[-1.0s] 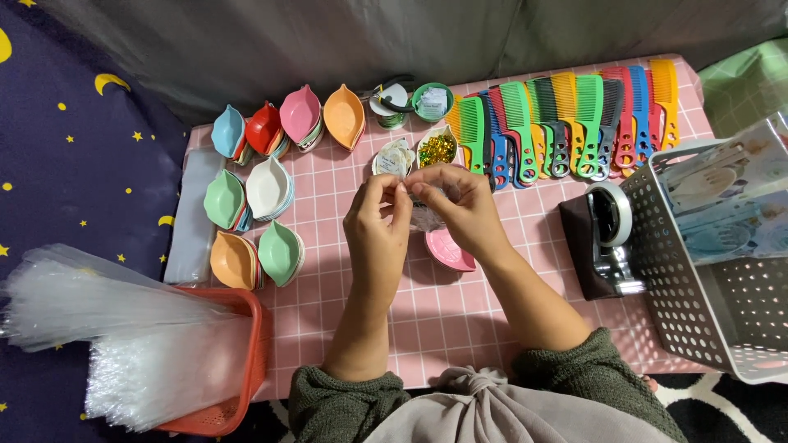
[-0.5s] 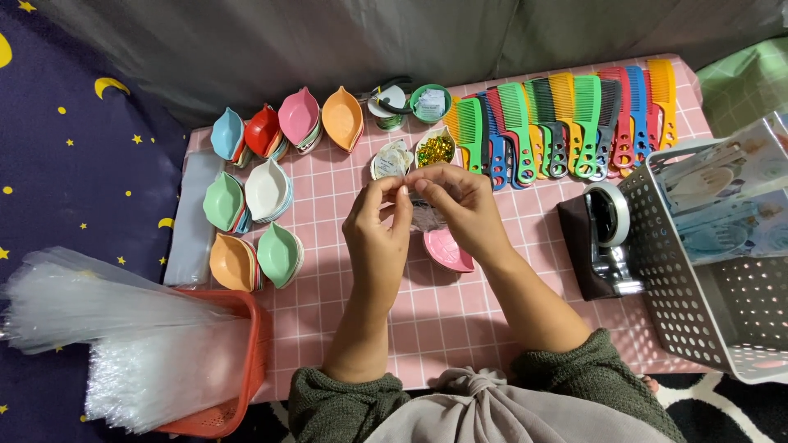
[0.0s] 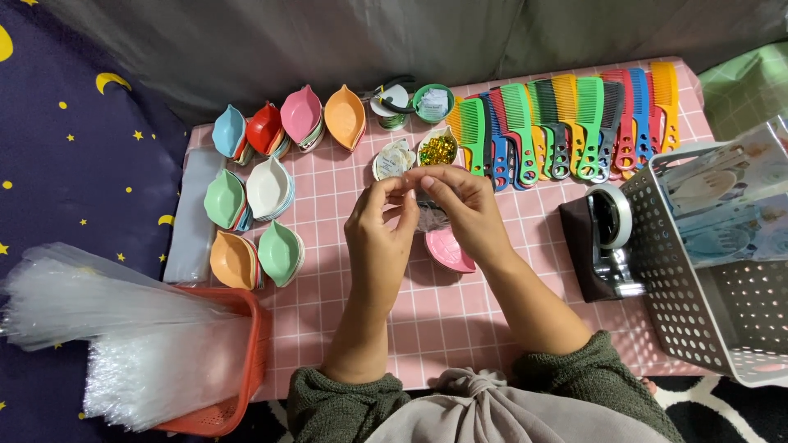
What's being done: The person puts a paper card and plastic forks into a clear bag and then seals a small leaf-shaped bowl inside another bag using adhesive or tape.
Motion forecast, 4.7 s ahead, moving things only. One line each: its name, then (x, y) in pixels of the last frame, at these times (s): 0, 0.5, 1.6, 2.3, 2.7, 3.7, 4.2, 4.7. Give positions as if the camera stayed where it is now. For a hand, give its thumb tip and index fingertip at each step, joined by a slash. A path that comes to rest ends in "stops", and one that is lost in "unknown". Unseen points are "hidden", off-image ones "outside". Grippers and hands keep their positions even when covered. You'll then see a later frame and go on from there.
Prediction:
left hand: (409, 192)/(405, 184) (411, 192)/(407, 187) (394, 185)/(398, 192) (411, 196)/(405, 192) (399, 193)/(399, 194) (399, 185)/(401, 191) (408, 194)/(400, 191) (404, 195)/(404, 196)
right hand: (417, 179)/(400, 177) (421, 183)/(414, 157) (412, 186)/(402, 188) (416, 179)/(401, 185) (413, 188)/(401, 177) (416, 184)/(407, 190) (418, 183)/(402, 187) (418, 187)/(405, 182)

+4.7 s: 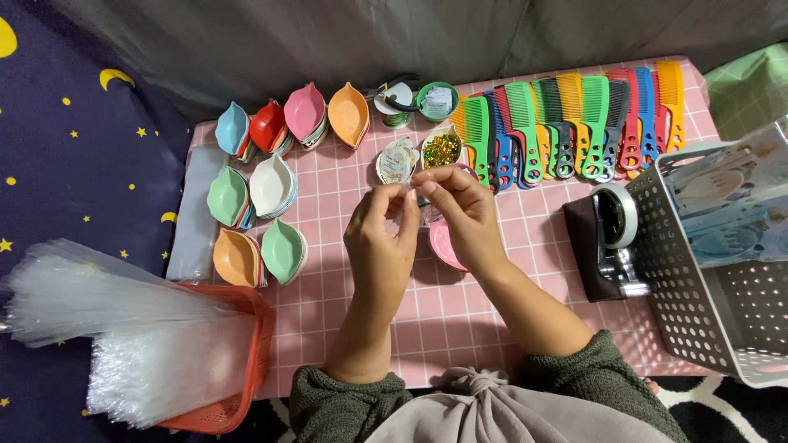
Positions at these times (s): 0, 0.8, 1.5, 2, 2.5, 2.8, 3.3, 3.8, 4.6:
blue leaf-shaped bowl in a clear bag with a heart card: (425, 212) (418, 214) (422, 213) (420, 214) (420, 216) (418, 218) (418, 212) (435, 243) (394, 233)
left hand: (409, 193)/(408, 195) (400, 191)/(400, 197) (405, 193)/(407, 188) (409, 192)/(404, 191) (403, 193)/(404, 197) (401, 191)/(403, 194) (399, 192)/(418, 193) (421, 203)/(432, 189) (366, 203)/(375, 195)
right hand: (423, 185)/(410, 181) (419, 189)/(405, 188) (420, 188)/(408, 187) (419, 187)/(401, 187) (418, 192)/(411, 188) (415, 192)/(408, 187) (411, 193)/(408, 180) (427, 198)/(421, 193) (448, 222)/(447, 205)

